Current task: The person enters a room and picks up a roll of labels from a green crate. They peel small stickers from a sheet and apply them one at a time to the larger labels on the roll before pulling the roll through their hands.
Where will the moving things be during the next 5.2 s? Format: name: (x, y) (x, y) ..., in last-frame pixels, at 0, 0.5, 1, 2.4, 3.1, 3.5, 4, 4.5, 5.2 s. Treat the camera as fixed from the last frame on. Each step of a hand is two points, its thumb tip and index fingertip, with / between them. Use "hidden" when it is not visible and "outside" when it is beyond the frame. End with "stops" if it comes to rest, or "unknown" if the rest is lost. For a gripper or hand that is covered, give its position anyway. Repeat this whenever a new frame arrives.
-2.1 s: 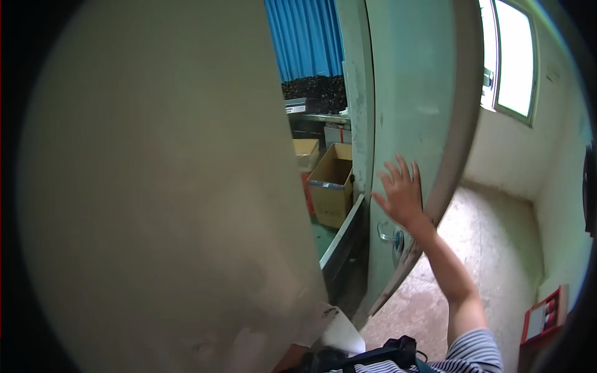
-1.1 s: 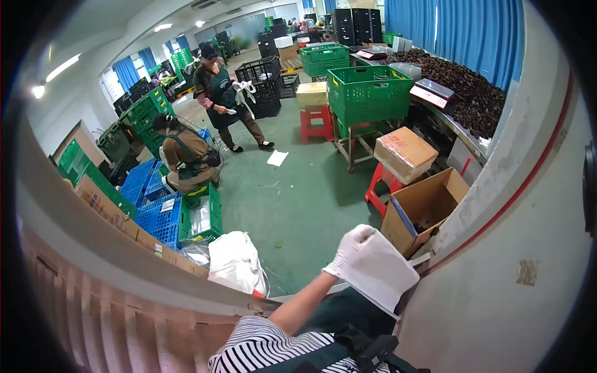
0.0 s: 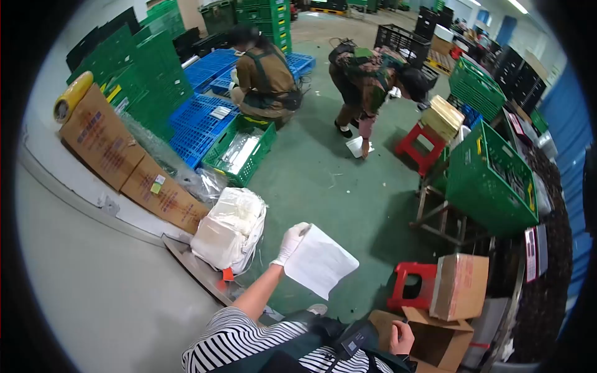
sheet of small stickers: (320, 261) (344, 199) (326, 113) (321, 33) (298, 28) (276, 39) (275, 44) (272, 65) (271, 80)
long strip of printed labels: hidden hidden hidden hidden hidden hidden (248, 64) (248, 64) (248, 85)
left hand: (312, 232)/(311, 229) (331, 171)/(331, 168) (313, 94)/(311, 96) (311, 31)/(309, 32) (293, 29)/(293, 30) (273, 39)/(273, 41) (270, 47)/(269, 48) (273, 58)/(270, 59) (271, 65)/(271, 67)
right hand: (395, 327)/(395, 323) (401, 221)/(400, 221) (354, 110)/(352, 100) (326, 27)/(327, 30) (297, 23)/(294, 24) (280, 28)/(275, 27) (273, 39)/(269, 41) (269, 66)/(269, 68) (256, 85)/(253, 86)

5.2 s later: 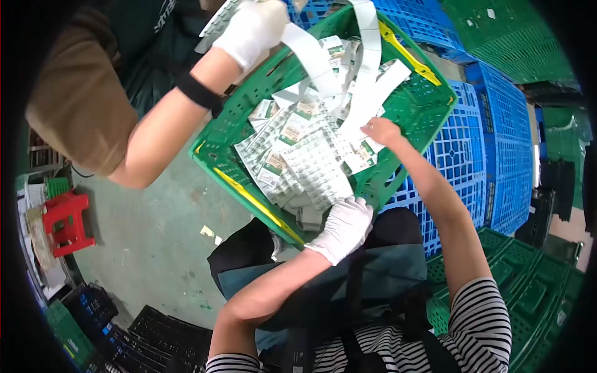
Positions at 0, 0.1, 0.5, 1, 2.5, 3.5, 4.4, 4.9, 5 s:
short strip of printed labels: (287, 145) (287, 145) (287, 145) (287, 145) (320, 144) (382, 158) hidden hidden hidden
long strip of printed labels: (375, 103) (375, 100) (378, 96) (381, 121) stops
left hand: (366, 223)/(361, 212) (365, 227)/(359, 217) (362, 228)/(355, 218) (364, 218)/(356, 209) (292, 166)/(285, 165) (365, 184)/(367, 172) unknown
right hand: (360, 131)/(369, 129) (359, 120)/(371, 119) (351, 111)/(362, 119) (399, 95)/(396, 94) (357, 155)/(352, 151) (406, 125)/(386, 129) unknown

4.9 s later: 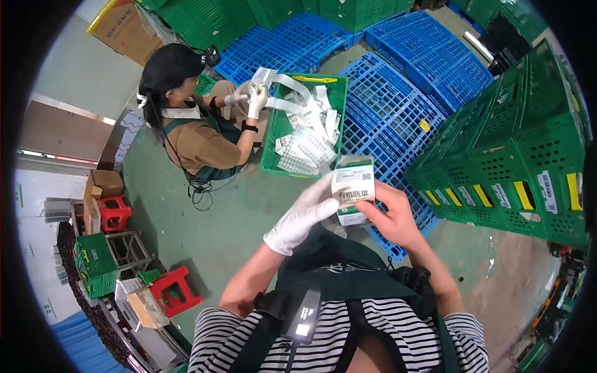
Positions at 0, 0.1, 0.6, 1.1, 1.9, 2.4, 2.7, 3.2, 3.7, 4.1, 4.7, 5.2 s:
short strip of printed labels: (354, 191) (368, 180) (294, 186) (289, 157) (297, 171) (289, 139) hidden hidden hidden hidden hidden hidden
long strip of printed labels: (328, 114) (328, 114) (328, 114) (328, 114) (331, 116) (322, 114) (305, 109) (302, 115) (304, 108) (332, 93) (350, 83) (372, 77)
left hand: (336, 201)/(349, 172) (358, 190)/(367, 170) (285, 166)/(287, 161) (286, 143)/(286, 143) (293, 159)/(293, 160) (306, 145)/(293, 137) (296, 135)/(298, 135) (283, 130)/(279, 129) (280, 129)/(277, 131) (291, 113)/(292, 113) (329, 123)/(332, 124) (346, 121)/(345, 107)
right hand: (359, 205)/(355, 193) (368, 216)/(370, 208) (329, 204)/(329, 194) (331, 132)/(334, 135) (334, 135)/(342, 134) (319, 129)/(320, 131) (295, 121)/(297, 122) (329, 133)/(333, 136) (327, 124)/(327, 126) (363, 89)/(359, 90) (419, 67)/(414, 60) (473, 78)/(456, 67)

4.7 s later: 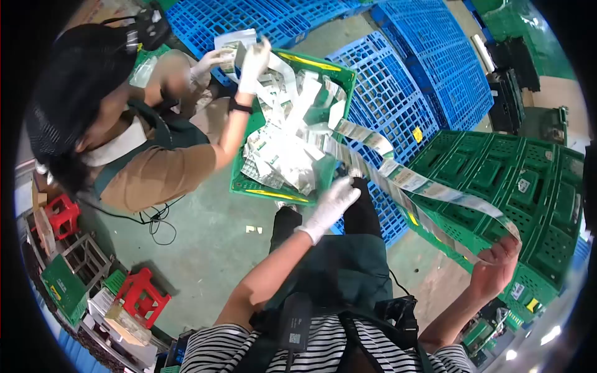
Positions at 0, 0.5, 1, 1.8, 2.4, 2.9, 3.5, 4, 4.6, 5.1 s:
long strip of printed labels: (429, 196) (483, 306) (485, 331) (455, 352) outside (442, 364) (465, 344) (427, 370) (435, 359) (427, 343)
left hand: (354, 190)/(349, 178) (410, 269)/(414, 246) (434, 345)/(444, 321) (482, 360)/(502, 324) outside (467, 364)/(470, 350) (379, 372)/(382, 361) outside/(492, 353) (446, 355)/(456, 319) (422, 368)/(433, 347)
right hand: (514, 251)/(516, 242) (528, 313)/(530, 303) (507, 308)/(507, 297) (450, 311)/(460, 286) outside (472, 348)/(465, 333) (569, 265)/(572, 237) outside/(403, 351) (466, 338)/(448, 333) (498, 283)/(471, 272)

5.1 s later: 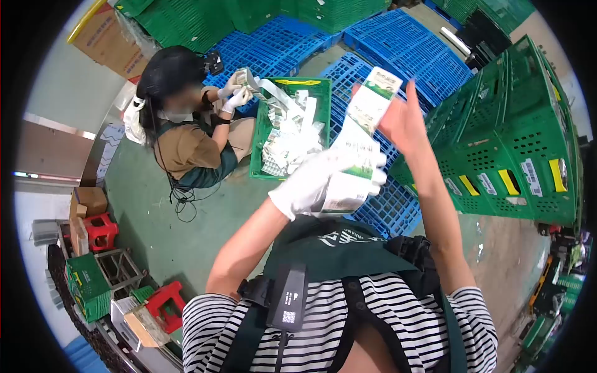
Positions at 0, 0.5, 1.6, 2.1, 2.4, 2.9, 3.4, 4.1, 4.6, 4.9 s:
long strip of printed labels: (359, 145) (343, 148) (357, 153) (357, 158) (346, 150) (368, 161) (371, 165) (354, 165) (363, 175) (382, 203)
left hand: (358, 158)/(376, 156) (318, 80)/(336, 77) (369, 158)/(382, 148) (336, 144)/(356, 136) (342, 136)/(357, 124) (364, 195)/(374, 183) (359, 205)/(370, 188) (335, 137)/(348, 127) (357, 183)/(363, 169) (371, 164)/(377, 151)
right hand: (402, 86)/(365, 88) (385, 161)/(333, 181) (397, 139)/(360, 143) (364, 182)/(356, 169) (358, 195)/(353, 182) (403, 146)/(365, 149) (382, 162)/(366, 155) (367, 201)/(360, 191) (379, 171)/(367, 168) (388, 189)/(379, 192)

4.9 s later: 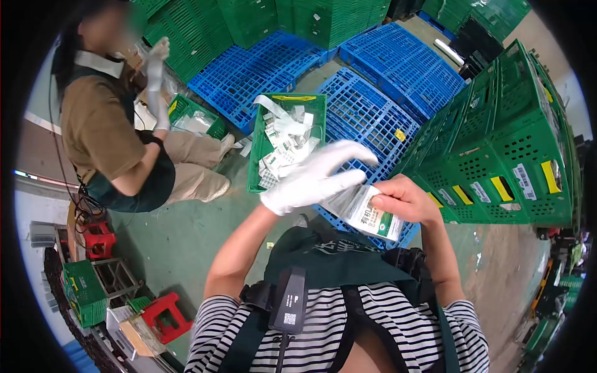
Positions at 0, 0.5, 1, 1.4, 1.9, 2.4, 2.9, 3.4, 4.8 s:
long strip of printed labels: (368, 213) (376, 218) (366, 224) (365, 224) (386, 223) (375, 264) (342, 235) (316, 177) (321, 185)
left hand: (356, 175)/(363, 163) (375, 191)/(364, 199) (364, 190)/(354, 198) (364, 195)/(353, 203) (306, 125)/(312, 135) (326, 130)/(330, 144) (369, 215)/(364, 213) (295, 173)/(290, 158) (318, 196)/(326, 187)
right hand: (374, 199)/(366, 203) (379, 203)/(387, 211) (370, 205)/(379, 213) (368, 205)/(376, 212) (403, 226)/(399, 221) (422, 334)/(407, 327) (336, 158)/(326, 172) (326, 146)/(314, 146) (353, 148)/(315, 160)

